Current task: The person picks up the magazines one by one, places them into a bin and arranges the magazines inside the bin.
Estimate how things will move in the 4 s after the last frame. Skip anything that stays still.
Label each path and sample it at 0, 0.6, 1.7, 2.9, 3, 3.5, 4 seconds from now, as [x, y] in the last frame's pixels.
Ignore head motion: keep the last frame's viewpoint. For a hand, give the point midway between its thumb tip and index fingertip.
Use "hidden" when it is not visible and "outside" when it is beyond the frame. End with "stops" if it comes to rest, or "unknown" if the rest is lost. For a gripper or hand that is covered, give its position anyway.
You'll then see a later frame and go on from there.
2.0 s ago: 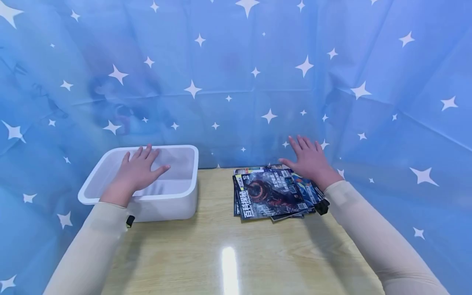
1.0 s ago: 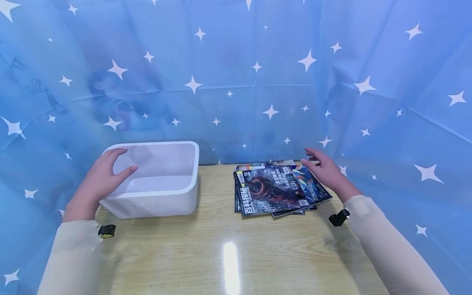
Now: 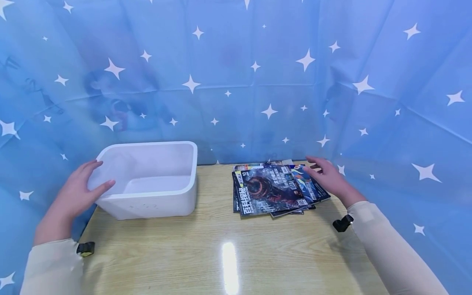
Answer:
right hand: [311, 162] [310, 164] [301, 179] [295, 187] stops

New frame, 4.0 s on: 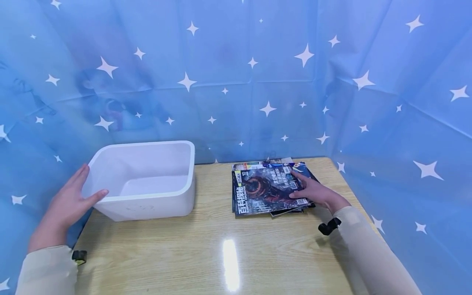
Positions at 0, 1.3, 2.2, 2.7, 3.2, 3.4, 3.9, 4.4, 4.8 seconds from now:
dark magazine with red swirl cover: [268, 190] [270, 181] [266, 168] [263, 163] [260, 157] [260, 155] [255, 150] [249, 149] [242, 147]
right hand: [296, 183] [299, 178] [300, 168] [299, 162] [298, 157] [297, 156] [293, 151] [288, 148] [281, 147]

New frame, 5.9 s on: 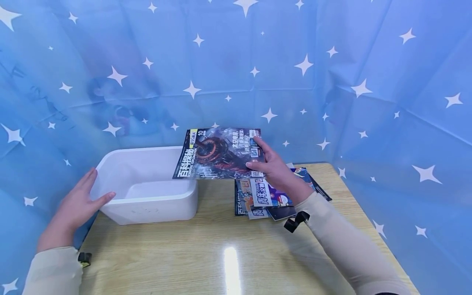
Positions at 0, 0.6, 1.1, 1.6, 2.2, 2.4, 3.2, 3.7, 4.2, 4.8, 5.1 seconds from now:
dark magazine with red swirl cover: [222, 152] [220, 153] [209, 154] [200, 153] [188, 157] [185, 159] [177, 163] [179, 162] [173, 165] [167, 167] [165, 168]
left hand: [109, 180] [122, 178] unknown
right hand: [257, 149] [256, 150] [245, 151] [234, 150] [223, 152] [219, 153] [208, 155] [208, 154] [202, 155] [193, 157] [190, 157]

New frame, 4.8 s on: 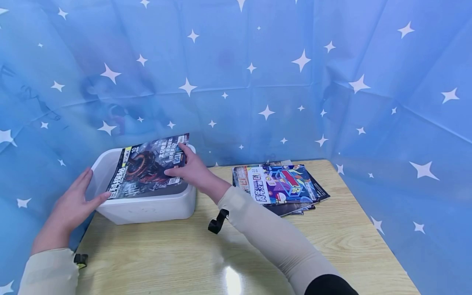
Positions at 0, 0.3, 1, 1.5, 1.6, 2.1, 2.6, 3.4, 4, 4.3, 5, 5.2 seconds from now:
dark magazine with red swirl cover: [150, 167] [148, 168] [144, 169] [142, 170] [142, 170] [156, 181] [157, 187] stops
right hand: [177, 156] [174, 157] [169, 159] [167, 161] [167, 161] [161, 164] [163, 166] [232, 183] [279, 190] [294, 191] [310, 187] [313, 187]

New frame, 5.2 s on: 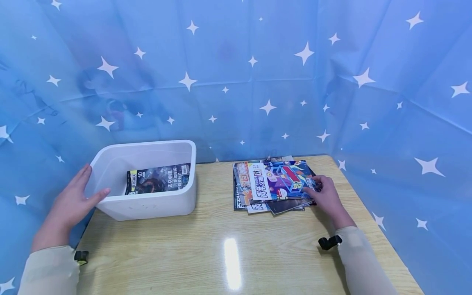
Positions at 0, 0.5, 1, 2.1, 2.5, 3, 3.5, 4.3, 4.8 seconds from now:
right hand: [315, 183] [318, 179] [316, 177] [311, 178] [310, 177] [310, 177] [311, 176] stops

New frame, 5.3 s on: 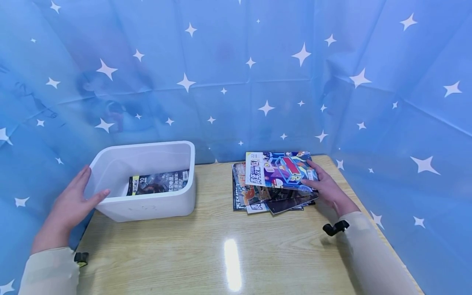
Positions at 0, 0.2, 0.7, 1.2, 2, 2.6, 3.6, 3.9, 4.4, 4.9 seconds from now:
colorful blue and white magazine: [280, 170] [279, 169] [277, 165] [275, 162] [273, 160] [269, 157] [258, 152] [253, 150] [245, 147] [237, 147]
right hand: [311, 169] [311, 167] [311, 164] [310, 161] [307, 158] [304, 156] [293, 150] [289, 148] [281, 146] [272, 144]

